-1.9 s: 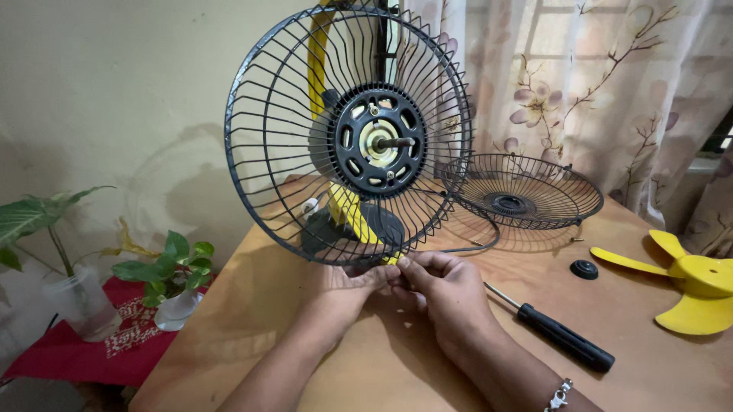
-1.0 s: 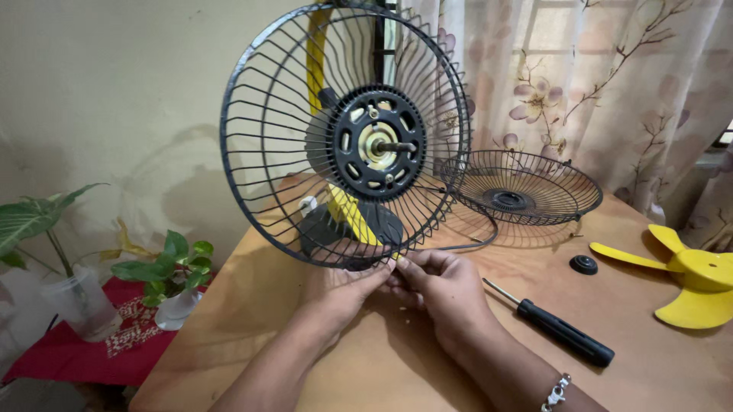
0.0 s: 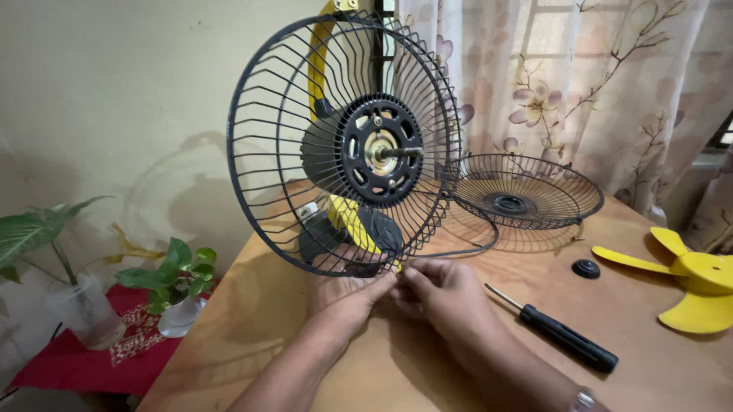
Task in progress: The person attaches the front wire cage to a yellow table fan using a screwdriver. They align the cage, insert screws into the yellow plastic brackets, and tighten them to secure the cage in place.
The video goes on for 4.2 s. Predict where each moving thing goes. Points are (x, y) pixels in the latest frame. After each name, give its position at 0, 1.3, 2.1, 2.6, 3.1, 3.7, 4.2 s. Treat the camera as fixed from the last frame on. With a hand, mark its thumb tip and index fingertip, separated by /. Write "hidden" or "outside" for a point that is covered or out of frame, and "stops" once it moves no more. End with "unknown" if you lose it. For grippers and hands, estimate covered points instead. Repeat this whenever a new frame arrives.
left hand: (391, 275)/(385, 265) (387, 268)/(378, 251) (389, 267)/(394, 272) (389, 269)/(387, 269) (391, 266)/(391, 267) (385, 268)/(388, 263) (383, 268)/(385, 259)
right hand: (405, 273)/(399, 272) (539, 241)/(543, 227) (400, 276)/(387, 281) (415, 270)/(404, 269) (407, 274)/(397, 273) (399, 264)/(399, 271) (403, 266)/(397, 270)

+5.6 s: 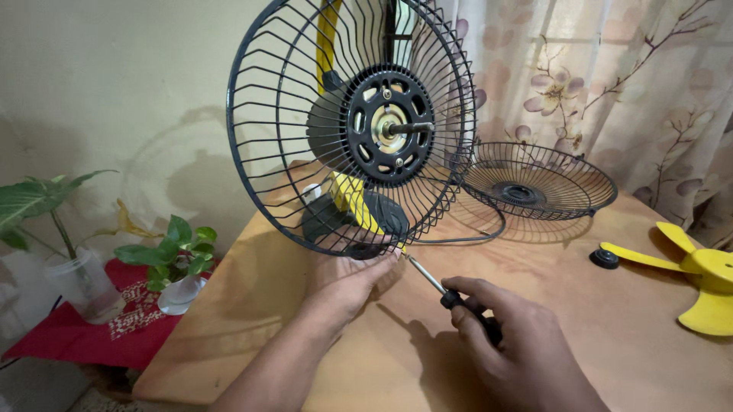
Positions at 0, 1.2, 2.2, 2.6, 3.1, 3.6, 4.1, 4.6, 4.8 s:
black-handled screwdriver: (460, 306) (458, 277) (460, 300) (459, 297) (463, 298) (456, 288) (457, 283) stops
right hand: (458, 316)/(450, 284) (454, 291)/(448, 262) (456, 312)/(450, 279) (457, 308)/(452, 279) (468, 283)/(455, 297) (454, 295)/(462, 277) (456, 292)/(466, 273) (458, 279)/(476, 277) (456, 296)/(467, 258)

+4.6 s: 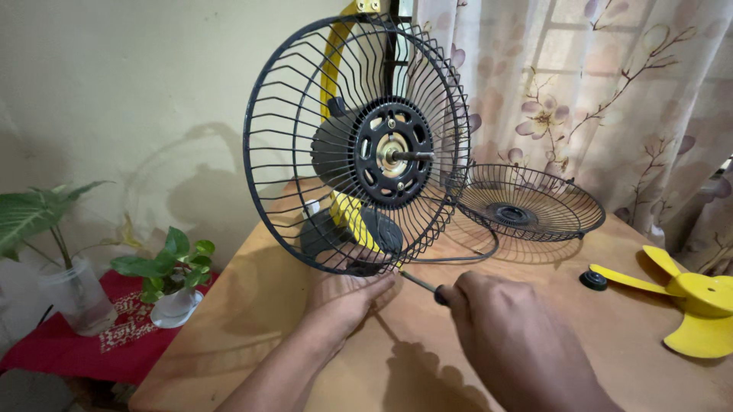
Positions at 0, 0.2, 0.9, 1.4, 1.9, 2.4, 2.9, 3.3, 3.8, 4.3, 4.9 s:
left hand: (393, 276)/(387, 260) (394, 276)/(388, 261) (390, 271)/(386, 254) (391, 271)/(387, 253) (391, 271)/(390, 260) (393, 272)/(390, 258) (390, 273)/(385, 257) (388, 272)/(387, 258) (387, 274)/(386, 260) (366, 272)/(376, 261) (365, 269)/(380, 265)
right hand: (451, 300)/(468, 299) (449, 317)/(460, 280) (448, 302)/(467, 301) (442, 303)/(454, 294) (440, 313)/(446, 293) (439, 325)/(450, 290) (449, 291)/(453, 300) (455, 318)/(454, 292) (450, 303)/(453, 314) (450, 304)/(463, 319) (440, 316)/(454, 316)

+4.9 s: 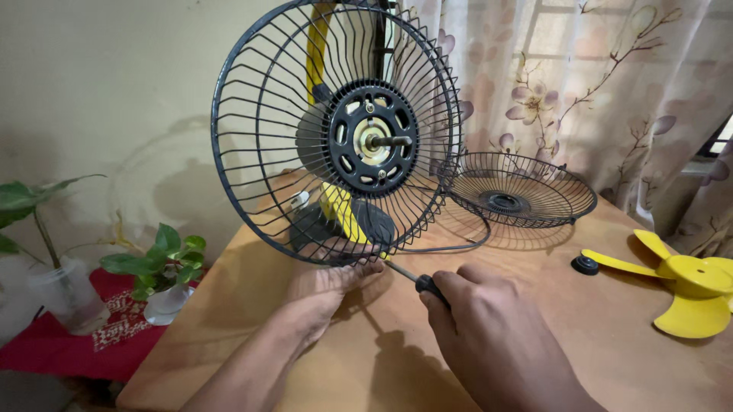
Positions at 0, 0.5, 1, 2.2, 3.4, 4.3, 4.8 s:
black-handled screwdriver: (434, 290) (434, 305) (439, 303) (435, 294) stops
right hand: (430, 302)/(443, 302) (429, 307)/(442, 283) (433, 293)/(434, 311) (430, 294)/(437, 300) stops

